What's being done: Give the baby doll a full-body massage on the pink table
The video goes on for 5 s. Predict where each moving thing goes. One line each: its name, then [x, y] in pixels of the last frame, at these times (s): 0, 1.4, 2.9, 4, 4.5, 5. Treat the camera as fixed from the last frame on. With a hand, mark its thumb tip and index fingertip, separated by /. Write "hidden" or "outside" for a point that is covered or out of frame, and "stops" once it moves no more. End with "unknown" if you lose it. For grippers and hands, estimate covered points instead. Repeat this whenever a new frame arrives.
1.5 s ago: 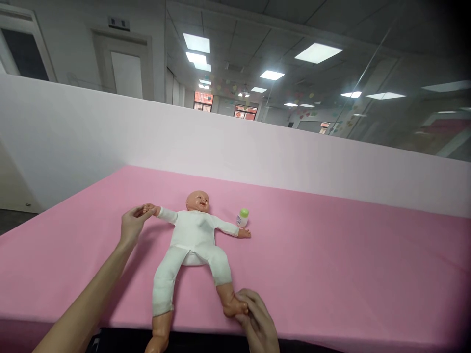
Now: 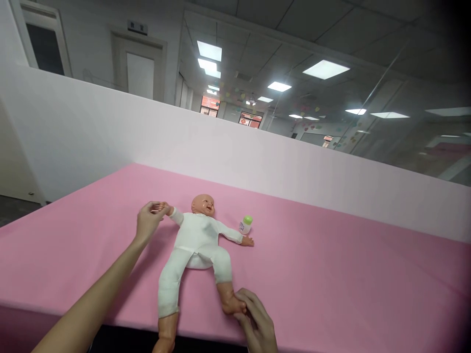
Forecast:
left hand: [170, 207]/[165, 206] [168, 207]/[163, 208] [177, 209]/[173, 209] [158, 210]/[153, 213] [195, 221]/[194, 224] [159, 210]/[154, 213]
right hand: [237, 310]/[234, 297] [232, 310]/[228, 299] [229, 296]/[224, 286] unknown

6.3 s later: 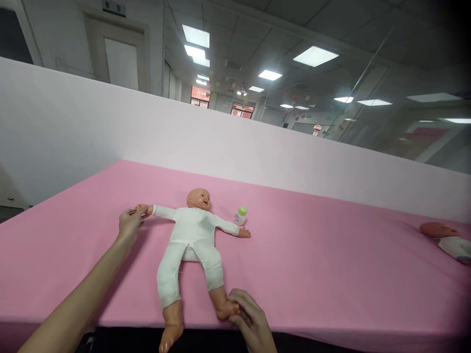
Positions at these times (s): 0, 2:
right hand: [230, 311]/[225, 302] [240, 298]/[234, 286]

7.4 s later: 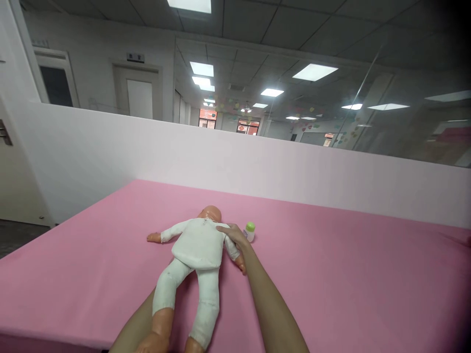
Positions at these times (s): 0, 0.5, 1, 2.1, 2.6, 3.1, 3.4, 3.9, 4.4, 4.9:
baby doll in white onesie: [199, 247] [200, 250] [202, 253] [200, 259] [200, 257] [195, 256] [195, 256] [195, 256] [195, 256] [199, 256]

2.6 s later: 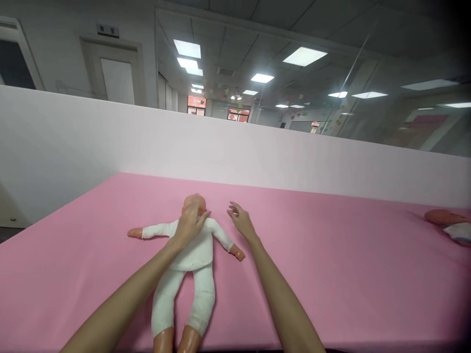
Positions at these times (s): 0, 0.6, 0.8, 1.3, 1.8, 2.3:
left hand: [210, 210]/[202, 196] [222, 208]/[234, 214] [224, 204]/[239, 207] [199, 214]/[212, 208] [182, 226]/[200, 211] [182, 220]/[185, 220]
right hand: [229, 211]/[229, 202] [239, 220]/[237, 213] [239, 218]/[240, 208] [192, 233]/[207, 210] [168, 254]/[186, 220] [200, 222]/[196, 222]

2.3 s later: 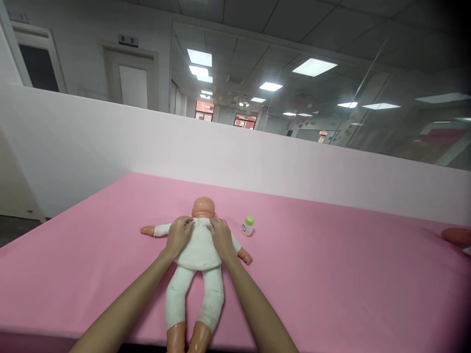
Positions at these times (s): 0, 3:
left hand: [193, 221]/[195, 222] [194, 247]/[195, 254]
right hand: [210, 224]/[205, 224] [206, 248]/[203, 257]

